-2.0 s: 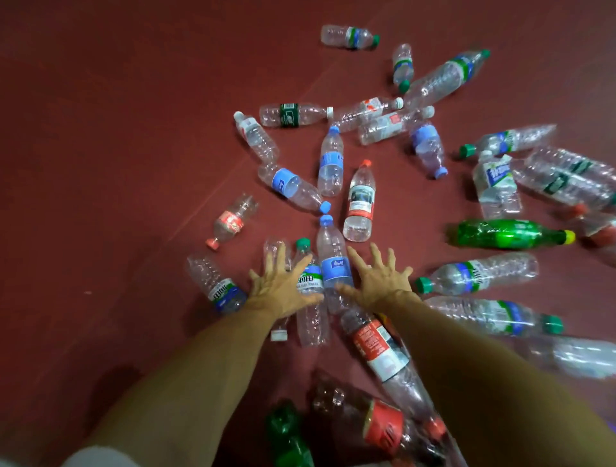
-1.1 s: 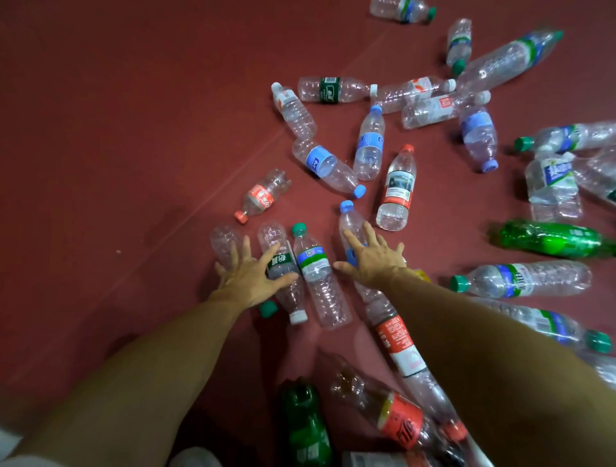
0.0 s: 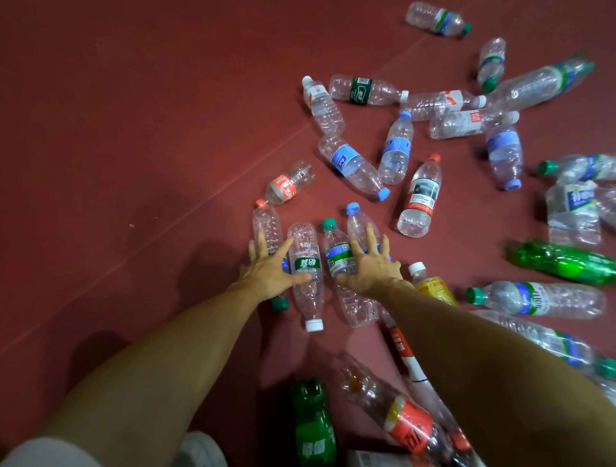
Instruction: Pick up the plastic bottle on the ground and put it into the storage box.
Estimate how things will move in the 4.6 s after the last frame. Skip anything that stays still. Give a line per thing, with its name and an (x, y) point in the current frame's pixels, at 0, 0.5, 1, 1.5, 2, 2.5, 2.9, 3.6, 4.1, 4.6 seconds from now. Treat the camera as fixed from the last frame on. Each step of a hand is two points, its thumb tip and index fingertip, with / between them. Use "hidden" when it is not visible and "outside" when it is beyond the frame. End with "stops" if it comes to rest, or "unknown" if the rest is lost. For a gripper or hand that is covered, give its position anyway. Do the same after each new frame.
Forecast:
clear bottle with dark green label and white cap: (307, 272) (307, 270) (301, 264) (303, 239) hidden hidden hidden hidden hidden hidden
clear bottle with blue label and blue cap: (365, 248) (371, 251) (372, 253) (384, 236) hidden hidden hidden hidden hidden hidden
clear bottle with green-blue label and green cap: (272, 258) (275, 256) (271, 245) (269, 235) (244, 228) (244, 228) (244, 228) hidden hidden hidden
left hand: (311, 277)/(291, 235) (321, 274)/(304, 228) (311, 268)/(312, 224) (318, 244)/(319, 196) unknown
right hand: (335, 277)/(352, 236) (349, 258)/(362, 235) (359, 261)/(365, 233) (374, 250)/(378, 213) unknown

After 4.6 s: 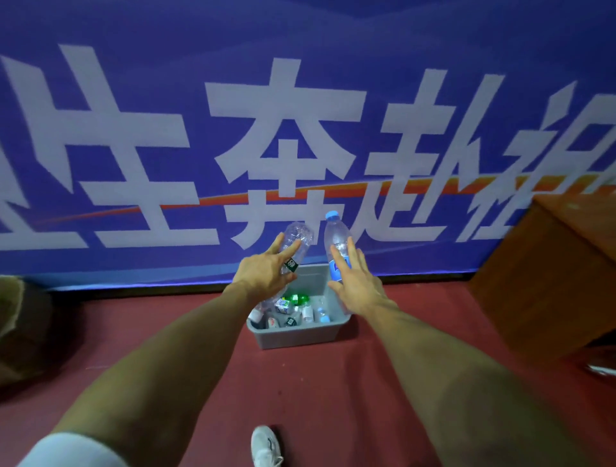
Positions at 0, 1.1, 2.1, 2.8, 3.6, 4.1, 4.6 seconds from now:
clear bottle with dark green label and white cap: (286, 268) (292, 272) (300, 312) (300, 312) hidden hidden hidden
clear bottle with blue label and blue cap: (339, 262) (308, 269) (315, 309) (315, 309) hidden hidden hidden
left hand: (298, 268)/(300, 234) (298, 272)/(292, 258) (303, 224)/(298, 211) (347, 192)/(351, 171) outside unknown
right hand: (329, 277)/(333, 240) (306, 277)/(305, 261) (316, 222)/(320, 210) (374, 203)/(392, 186) outside unknown

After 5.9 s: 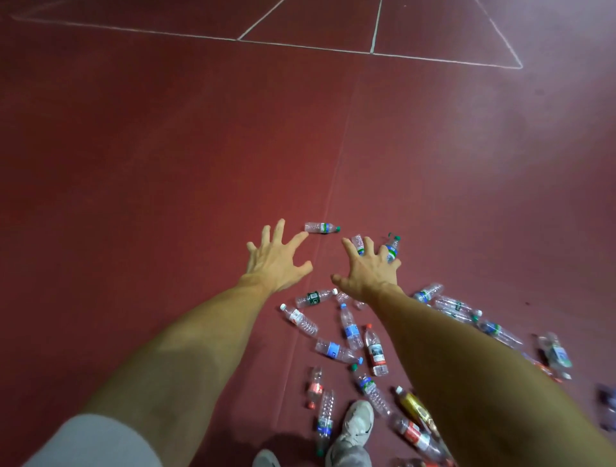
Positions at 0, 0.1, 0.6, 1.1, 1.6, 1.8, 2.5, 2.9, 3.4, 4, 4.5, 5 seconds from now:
clear bottle with white label and white cap: (299, 320) (299, 320) (299, 320) (299, 320) (299, 320) (298, 322) (294, 332) (295, 332) (302, 318) (268, 241) (145, 275) hidden
clear bottle with blue label and blue cap: (350, 327) (350, 327) (350, 327) (350, 327) (347, 321) (346, 325) (336, 324) (337, 323) (337, 313) (314, 225) (201, 205) outside
left hand: (309, 261)/(305, 230) (321, 255)/(316, 228) (328, 292)/(326, 274) (322, 326)/(322, 311) (316, 330)/(313, 315) (313, 333)/(311, 316) (310, 334)/(307, 316) (305, 335)/(310, 317) (309, 318)/(308, 300) (279, 234)/(269, 211) (152, 256)/(113, 228) unknown
right hand: (333, 273)/(347, 236) (342, 263)/(353, 229) (341, 304)/(346, 284) (331, 333)/(337, 314) (328, 324)/(339, 312) (331, 323)/(342, 312) (328, 334)/(332, 316) (329, 333)/(334, 313) (332, 322)/(334, 304) (307, 239)/(305, 212) (198, 232)/(173, 197) outside

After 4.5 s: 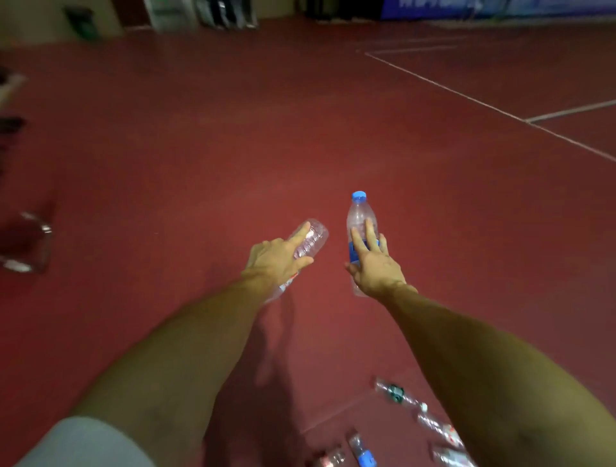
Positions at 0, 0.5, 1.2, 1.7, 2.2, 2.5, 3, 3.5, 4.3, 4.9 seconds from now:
clear bottle with white label and white cap: (294, 259) outside outside hidden hidden hidden hidden hidden hidden hidden
clear bottle with blue label and blue cap: (363, 244) outside outside hidden hidden hidden hidden hidden hidden hidden
left hand: (306, 252)/(302, 219) outside outside unknown
right hand: (345, 260)/(350, 225) outside outside unknown

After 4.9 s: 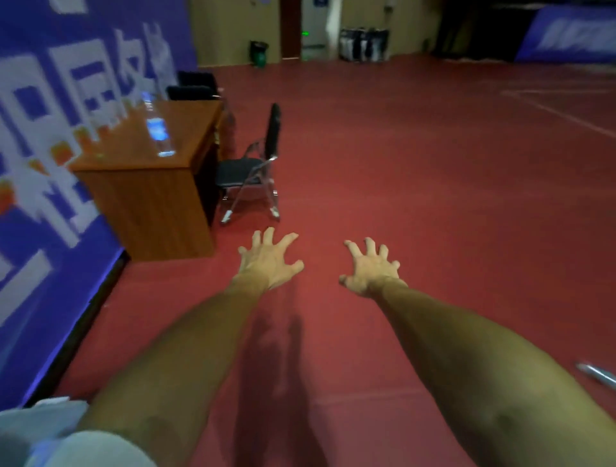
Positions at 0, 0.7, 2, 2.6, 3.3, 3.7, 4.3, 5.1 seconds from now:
left hand: (308, 263)/(301, 235) (550, 264)/(554, 242) outside outside (572, 420)/(582, 408) (568, 427)/(572, 412) (558, 428)/(564, 408) (554, 422)/(546, 408)
right hand: (344, 277)/(351, 240) (576, 296)/(603, 272) outside outside (589, 429)/(611, 426) (577, 432)/(597, 427) (577, 428)/(596, 426) (580, 432)/(601, 432)

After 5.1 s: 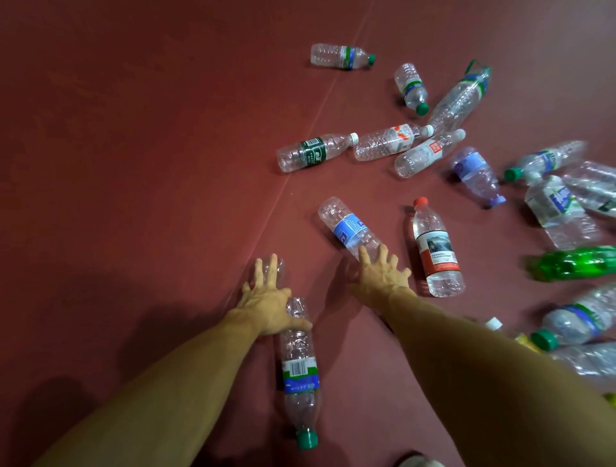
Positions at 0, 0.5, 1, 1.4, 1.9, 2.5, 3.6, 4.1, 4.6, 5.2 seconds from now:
clear bottle with green-blue label and green cap: (299, 369) (282, 335) (274, 323) (266, 314) (265, 310) (267, 310) hidden hidden hidden hidden
clear bottle with blue label and blue cap: (357, 239) (349, 242) (347, 239) (337, 246) (334, 258) (328, 268) hidden hidden hidden hidden
left hand: (312, 324)/(290, 298) (312, 319)/(290, 256) (303, 306)/(284, 250) (289, 296)/(277, 252) (287, 313)/(284, 262) (287, 314)/(283, 263) outside unknown
right hand: (347, 282)/(362, 246) (346, 279)/(357, 241) (341, 278)/(348, 235) (333, 280)/(337, 243) (323, 281)/(328, 242) (302, 284)/(317, 243) outside unknown

